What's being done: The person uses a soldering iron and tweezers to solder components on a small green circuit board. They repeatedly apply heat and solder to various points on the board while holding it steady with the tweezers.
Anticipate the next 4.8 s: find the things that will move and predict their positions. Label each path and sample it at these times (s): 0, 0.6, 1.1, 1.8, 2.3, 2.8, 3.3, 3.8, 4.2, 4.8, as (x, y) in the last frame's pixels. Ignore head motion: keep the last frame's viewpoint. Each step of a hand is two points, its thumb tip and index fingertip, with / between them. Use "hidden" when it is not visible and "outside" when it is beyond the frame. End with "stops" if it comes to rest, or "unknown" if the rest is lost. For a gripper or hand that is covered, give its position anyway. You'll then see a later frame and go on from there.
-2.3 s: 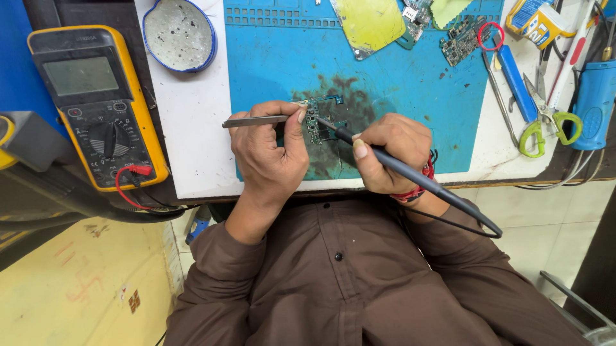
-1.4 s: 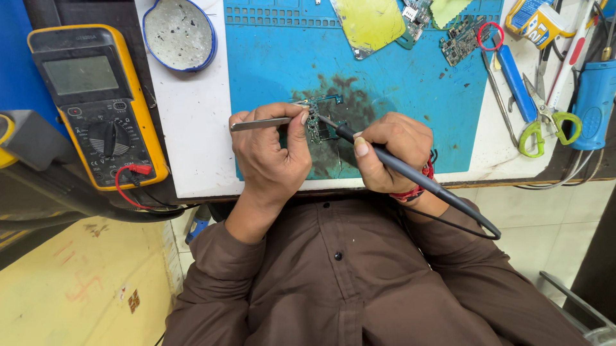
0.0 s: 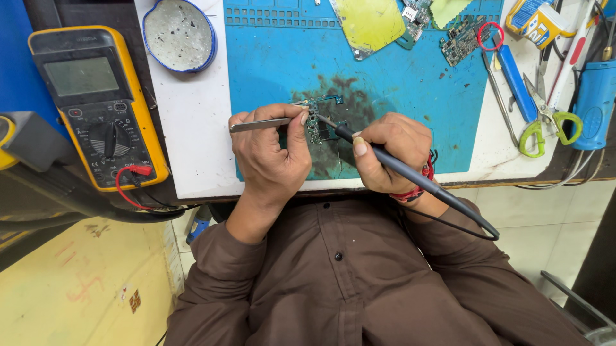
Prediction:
soldering iron with dark grey handle: (399, 167) (403, 188) (407, 196) (416, 218) (394, 198) (366, 176) (429, 138) (448, 109) (440, 107) (450, 103)
metal tweezers: (269, 123) (274, 144) (280, 151) (288, 172) (267, 178) (276, 184) (307, 111) (321, 68) (313, 66) (325, 62)
small green circuit board with long thin arm: (322, 120) (322, 120) (322, 120) (322, 120) (333, 151) (335, 142) (349, 100) stops
left hand: (299, 111)/(296, 115) (302, 132)/(298, 136) (313, 138)/(310, 142) (320, 159)/(317, 164) (312, 160)/(309, 161) (303, 168)/(292, 164) (346, 101)/(342, 101) (357, 59)/(353, 56) (354, 55)/(350, 52) (362, 53)/(359, 50)
right hand: (354, 135)/(363, 139) (355, 157)/(365, 160) (365, 163)/(375, 166) (370, 185)/(381, 189) (365, 175)/(367, 155) (336, 172)/(361, 138) (398, 117)/(407, 106) (405, 82)/(415, 83) (402, 77)/(412, 79) (409, 76)/(418, 78)

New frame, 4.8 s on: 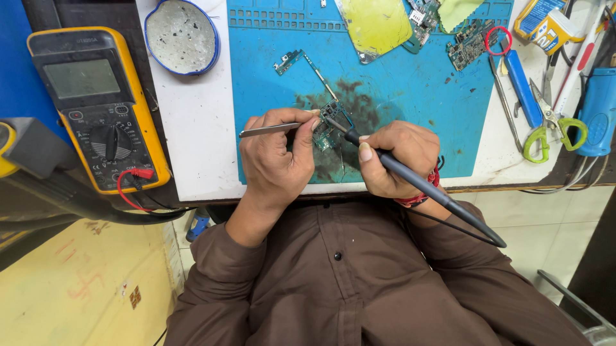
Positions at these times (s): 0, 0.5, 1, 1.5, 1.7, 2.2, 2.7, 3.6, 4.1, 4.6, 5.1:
soldering iron with dark grey handle: (404, 171) (403, 191) (393, 194) (388, 199) (387, 200) (385, 201) (383, 204) (380, 206) (378, 207) (373, 210) (368, 215)
metal tweezers: (277, 128) (278, 147) (269, 152) (264, 155) (264, 157) (261, 157) (260, 159) (259, 162) (256, 163) (252, 165) (249, 169)
left hand: (316, 118)/(311, 117) (316, 137)/(311, 137) (305, 142)/(302, 144) (300, 147)/(297, 146) (300, 147)/(296, 147) (297, 148)/(294, 147) (296, 148)/(293, 150) (295, 152)/(291, 154) (293, 153)/(289, 154) (288, 155)/(284, 157) (286, 160)/(282, 161)
right hand: (364, 141)/(373, 143) (363, 160)/(372, 162) (355, 164)/(364, 167) (350, 168)/(359, 172) (350, 168)/(359, 172) (348, 167)/(357, 171) (348, 170)/(357, 174) (344, 174)/(353, 177) (342, 175)/(351, 179) (337, 177)/(346, 180) (333, 182)/(341, 186)

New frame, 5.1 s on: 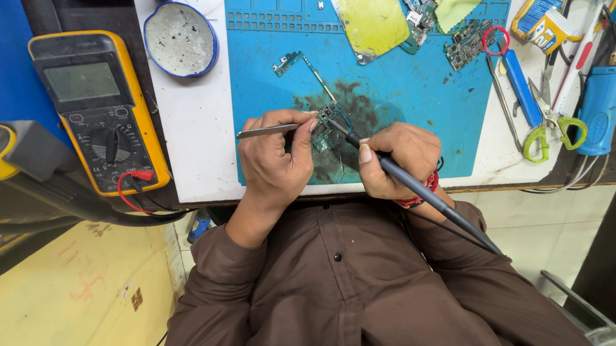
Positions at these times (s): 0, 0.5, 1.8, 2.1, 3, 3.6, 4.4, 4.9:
soldering iron with dark grey handle: (402, 175) (401, 179) (394, 184) (392, 185) (392, 185) (392, 185) (404, 161) (418, 97)
metal tweezers: (275, 129) (276, 132) (274, 138) (273, 138) (273, 139) (272, 138) (270, 138) (248, 138)
left hand: (313, 120)/(310, 120) (312, 122)/(309, 123) (312, 128)/(308, 128) (311, 128)/(308, 129) (310, 129)/(306, 130) (308, 129)/(305, 130) (305, 129)/(301, 130) (285, 127)/(274, 118)
right hand: (363, 142)/(373, 146) (362, 147)/(372, 149) (358, 152)/(367, 153) (358, 152)/(366, 153) (357, 155)/(365, 156) (356, 153)/(364, 155) (374, 131)/(382, 107) unknown

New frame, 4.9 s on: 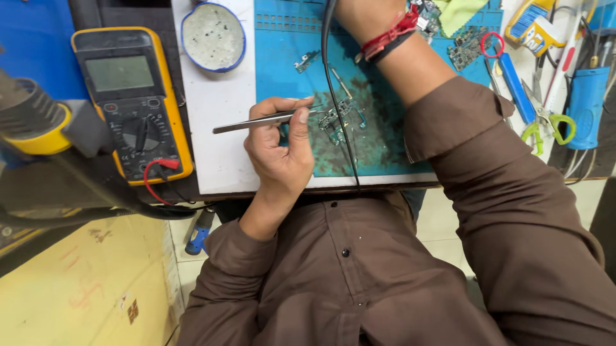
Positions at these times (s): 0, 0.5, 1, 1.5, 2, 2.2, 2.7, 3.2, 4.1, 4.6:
soldering iron with dark grey handle: (428, 81) (435, 34) (412, 159) (399, 171) (399, 171) (398, 171) (398, 174) (406, 155) (410, 164) (411, 163)
metal tweezers: (267, 120) (262, 120) (284, 118) (282, 121) (284, 122) (285, 121) (285, 123) (285, 117) (294, 114) (296, 113)
left hand: (303, 110)/(292, 101) (297, 111)/(285, 103) (321, 113)/(314, 110) (319, 115)/(314, 114) (321, 115)/(317, 115) (321, 116)/(317, 116) (322, 117)/(317, 117) (326, 111)/(319, 106) (331, 106)/(328, 102) (332, 105)/(330, 102)

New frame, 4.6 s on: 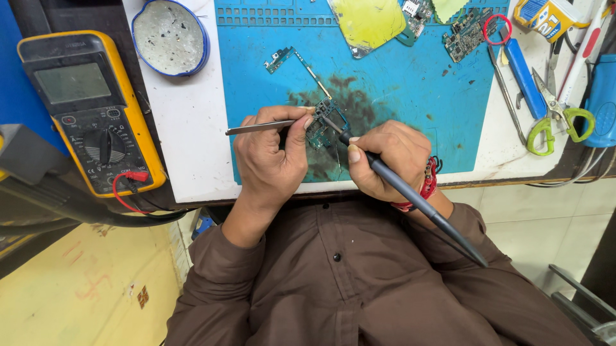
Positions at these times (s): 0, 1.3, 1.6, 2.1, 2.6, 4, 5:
soldering iron with dark grey handle: (392, 177) (394, 176) (400, 168) (363, 145) (371, 146) (406, 173) (395, 179)
metal tweezers: (269, 126) (271, 123) (265, 125) (267, 127) (261, 137) stops
right hand: (352, 142)/(359, 142) (356, 142)/(364, 141) (362, 139)/(377, 126) (351, 123)/(344, 99) (339, 135)/(357, 94) (360, 148)/(368, 141) (353, 151)/(359, 144)

